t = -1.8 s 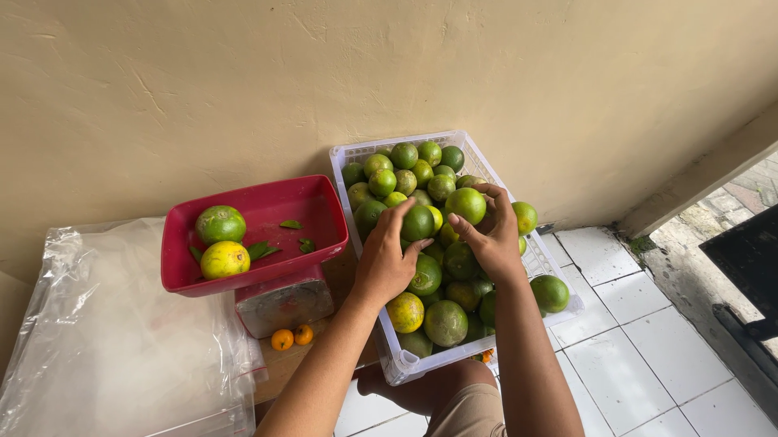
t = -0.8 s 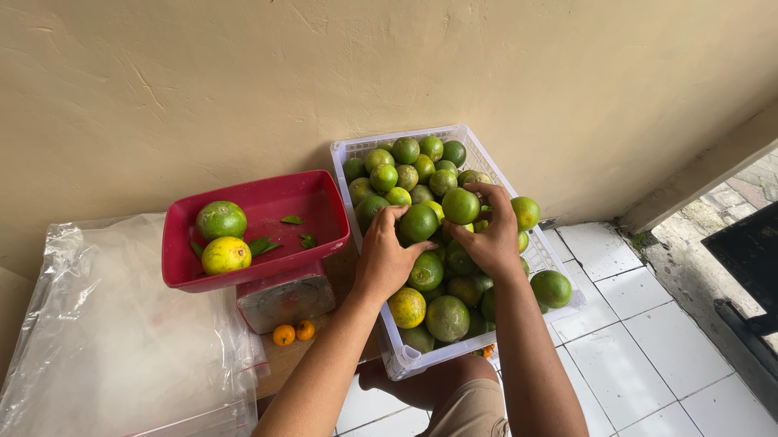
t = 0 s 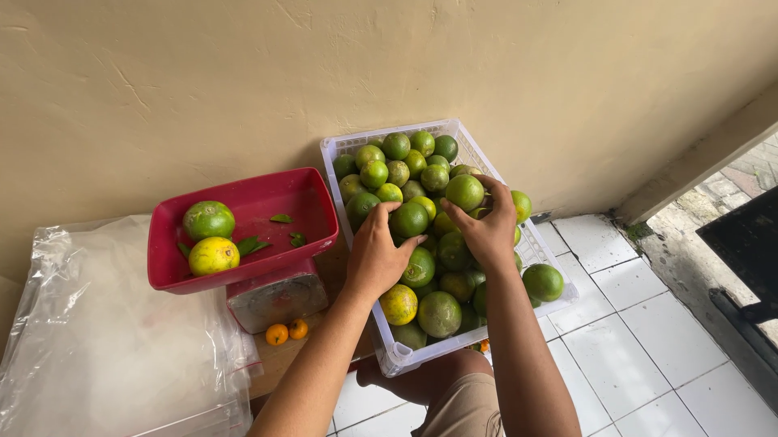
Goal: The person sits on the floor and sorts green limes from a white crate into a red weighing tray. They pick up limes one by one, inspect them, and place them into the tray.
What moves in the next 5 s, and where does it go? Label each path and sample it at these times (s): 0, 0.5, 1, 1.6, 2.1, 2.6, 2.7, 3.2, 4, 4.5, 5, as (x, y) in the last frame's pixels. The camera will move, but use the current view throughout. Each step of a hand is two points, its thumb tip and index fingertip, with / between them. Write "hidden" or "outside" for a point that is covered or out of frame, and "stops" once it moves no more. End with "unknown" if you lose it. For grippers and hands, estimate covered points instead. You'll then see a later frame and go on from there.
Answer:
dark green lime: (408, 220) (419, 223) (426, 232) (426, 231) (426, 230) (426, 230) (426, 230) (424, 230) (458, 205) (447, 197) (451, 199)
light green lime: (464, 192) (472, 191) (447, 197) (428, 210) (435, 185) stops
large deep green lime: (362, 209) (362, 209) (362, 209) (362, 209) (362, 209) (362, 209) (362, 209) (369, 207) (410, 207) stops
left hand: (422, 238)/(399, 203) (433, 234)/(421, 200) (421, 232)/(416, 217) (422, 235)/(423, 187) (417, 228)/(410, 206) (411, 237)/(412, 221) (410, 240)/(413, 220) (386, 225)/(361, 187) (400, 200)/(401, 185) (396, 201)/(389, 184) (376, 197)/(398, 174)
right hand: (445, 201)/(477, 174) (458, 187)/(473, 174) (440, 203)/(452, 176) (424, 229)/(442, 196) (478, 197)/(474, 193) (446, 219)/(444, 210) (437, 224)/(435, 211) (415, 238)/(428, 216) (471, 191)/(470, 175) (432, 209)/(462, 181) (433, 212)/(469, 171)

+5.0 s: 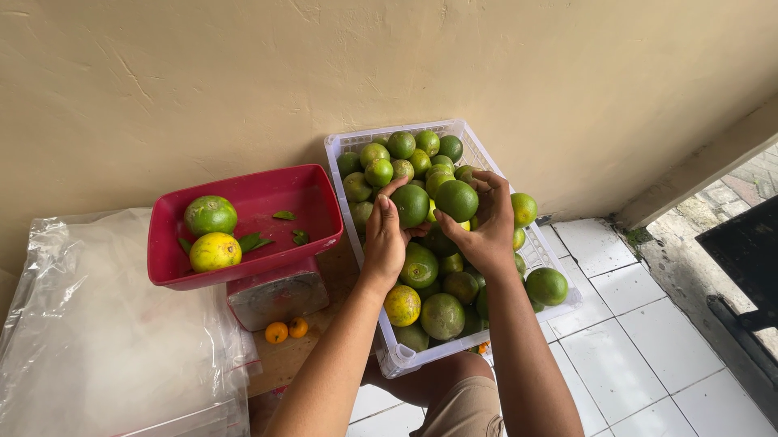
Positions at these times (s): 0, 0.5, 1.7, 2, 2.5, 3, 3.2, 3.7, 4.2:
dark green lime: (456, 200) (473, 196) (453, 201) stops
brownish green lime: (461, 286) (461, 286) hidden hidden (438, 243) (438, 248) (434, 241) (447, 255) (455, 286)
green lime with yellow streaks: hidden hidden (493, 295) (505, 282) (496, 260) (495, 263) (494, 260) (495, 243) (477, 249)
left hand: (380, 196)/(402, 174) (443, 215)/(427, 197) (465, 306)/(469, 280) (469, 296)/(468, 273) (418, 223)/(447, 217) (453, 232)/(452, 229) (450, 240)/(441, 220) (463, 273)/(454, 232) (437, 273)/(452, 240)
right hand: (437, 213)/(474, 172) (450, 204)/(487, 169) (481, 310)/(501, 280) (507, 288)/(509, 262) (528, 247)/(497, 231) (502, 248)/(494, 237) (490, 259)/(502, 233) (477, 247)/(508, 219) (454, 254)/(495, 218)

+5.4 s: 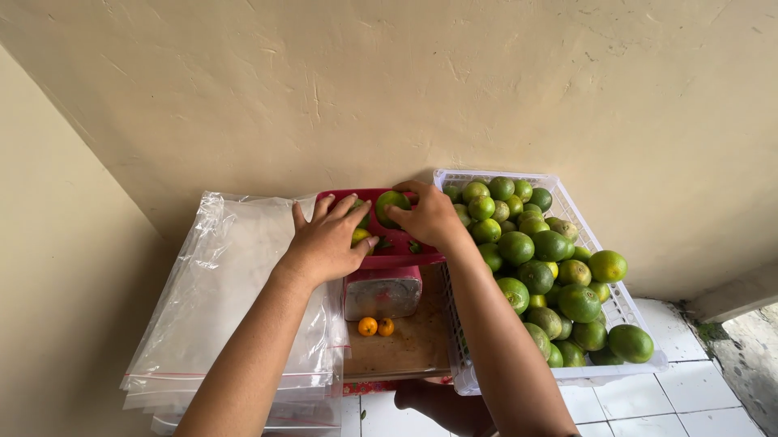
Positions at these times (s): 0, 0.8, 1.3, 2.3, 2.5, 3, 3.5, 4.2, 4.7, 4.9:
pale yellowish lime: hidden hidden hidden (488, 272) (504, 264) (504, 262) (512, 265) (514, 255) (500, 252) hidden
dark green lime with scuffed top: (535, 277) (535, 277) (535, 277) (538, 270) (548, 266) (561, 272) (557, 278) (568, 271) (565, 273) (555, 272)
left hand: (372, 243)/(367, 207) (361, 241)/(354, 208) (402, 238)/(396, 210) (479, 294)/(485, 264) (498, 282)/(503, 245) (484, 241)/(506, 244) (508, 256)/(510, 245) (489, 245)/(500, 233) (512, 261)/(515, 250) (537, 268)/(529, 244)
right hand: (389, 208)/(395, 189) (391, 202)/(388, 197) (419, 208)/(418, 200) (524, 264)/(543, 258) (546, 255)/(564, 253) (607, 265)/(577, 250) (614, 266)/(552, 252) (540, 270)/(585, 247) (562, 303)/(573, 250) (560, 304)/(559, 251)

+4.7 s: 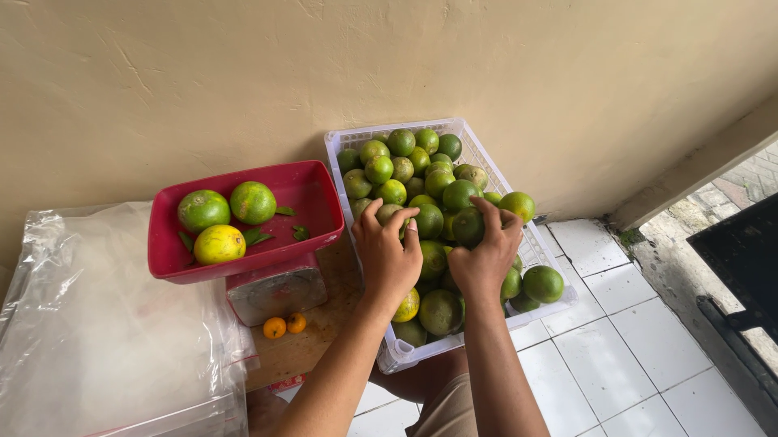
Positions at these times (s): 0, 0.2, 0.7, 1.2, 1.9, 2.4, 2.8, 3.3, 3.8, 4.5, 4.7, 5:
dark green lime: (459, 195) (459, 195) (459, 195) (459, 195) (459, 195) (455, 192) (483, 190) (468, 195) (464, 192) hidden hidden hidden
large deep green lime: (427, 220) (426, 218) (416, 192) (409, 192) (416, 184) (409, 195) (401, 195) (416, 197) (427, 218) (398, 194) (393, 194) (401, 200)
dark green lime with scuffed top: (469, 226) (462, 225) (461, 224) (466, 221) (466, 221) (466, 221) (466, 221) (466, 221) (466, 221) (466, 221) (437, 219) (454, 200)
left hand: (412, 224)/(415, 211) (438, 227)/(429, 201) (416, 188)/(407, 175) (397, 178)/(399, 173) (408, 175)/(410, 161) (439, 203)/(414, 175) (402, 174)/(393, 186) (397, 185)/(410, 168) (420, 193)/(430, 184) (410, 187)/(394, 173) (409, 190)/(390, 170) (400, 185)/(402, 176)
right hand: (471, 257)/(473, 200) (470, 259)/(461, 202) (472, 234)/(454, 217) (471, 231)/(455, 219) (468, 231)/(455, 221) (440, 206)/(468, 173) (509, 200)/(488, 162) (460, 199)/(469, 171) (441, 208)/(482, 168) (444, 216)/(436, 204) (427, 214)/(430, 203) (416, 210)/(436, 188)

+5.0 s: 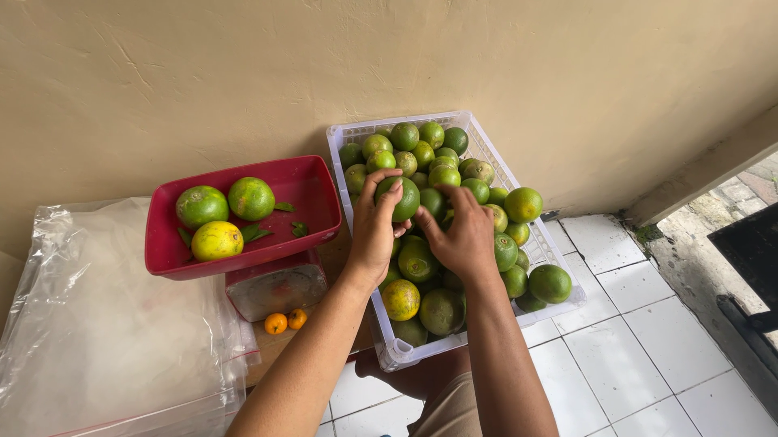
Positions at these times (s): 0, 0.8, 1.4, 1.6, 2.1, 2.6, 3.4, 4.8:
large deep green lime: (399, 198) (400, 208) (410, 202) (418, 215) (351, 203) (262, 216) (257, 227) (252, 233)
dark green lime with scuffed top: (432, 205) (449, 205) hidden hidden hidden hidden hidden hidden
left hand: (398, 183)/(401, 173) (372, 178)/(403, 182) (403, 194)/(400, 173) (398, 200)/(418, 182) (324, 220)/(327, 196) (233, 224)/(232, 202) (221, 229)/(223, 201) (424, 300)/(412, 264)
right hand: (415, 209)/(437, 186) (432, 203)/(464, 178) (446, 216)/(437, 174) (413, 220)/(417, 183) (363, 205)/(360, 169) (250, 206)/(272, 191) (262, 220)/(265, 200) (417, 256)/(421, 235)

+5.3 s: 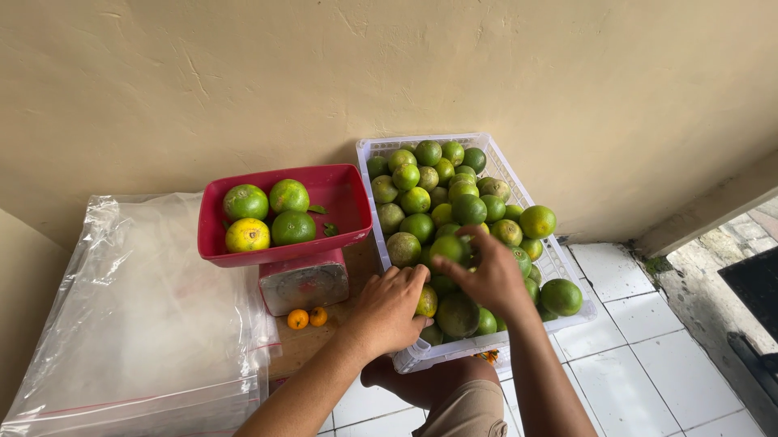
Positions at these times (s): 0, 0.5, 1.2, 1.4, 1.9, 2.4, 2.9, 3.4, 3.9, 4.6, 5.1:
pale yellowish lime: (404, 249) (404, 249) (406, 247) (406, 246) (408, 245) (420, 257) (415, 252) (425, 254) (419, 243) (419, 244) (422, 237)
yellow lime: (423, 301) (429, 278) (439, 190) (437, 176) (435, 183) stops
bright green lime: (449, 252) (493, 182) (484, 162) stops
large dull green lime: (458, 314) (458, 314) (458, 314) (458, 314) (458, 314) (451, 313) (464, 293) (483, 268) (475, 264) (494, 257) (479, 247)
left hand: (427, 322)/(425, 285) (437, 291)/(431, 260) (448, 198)/(429, 168) (431, 203)/(425, 170) (419, 266)/(413, 232) (415, 242)/(431, 239) (401, 229)/(428, 232) (421, 238)/(423, 239) (438, 244)/(419, 225) (395, 229)/(421, 217) (439, 251)/(416, 210)
right hand: (433, 264)/(458, 236) (496, 184)/(515, 173) (501, 206)/(497, 199) (493, 206)/(490, 198) (480, 212)/(477, 202) (436, 330)/(440, 288) (481, 283)/(471, 268) (521, 251)/(485, 244) (452, 272)/(492, 246) (533, 251)/(502, 230) (465, 261)/(498, 223)

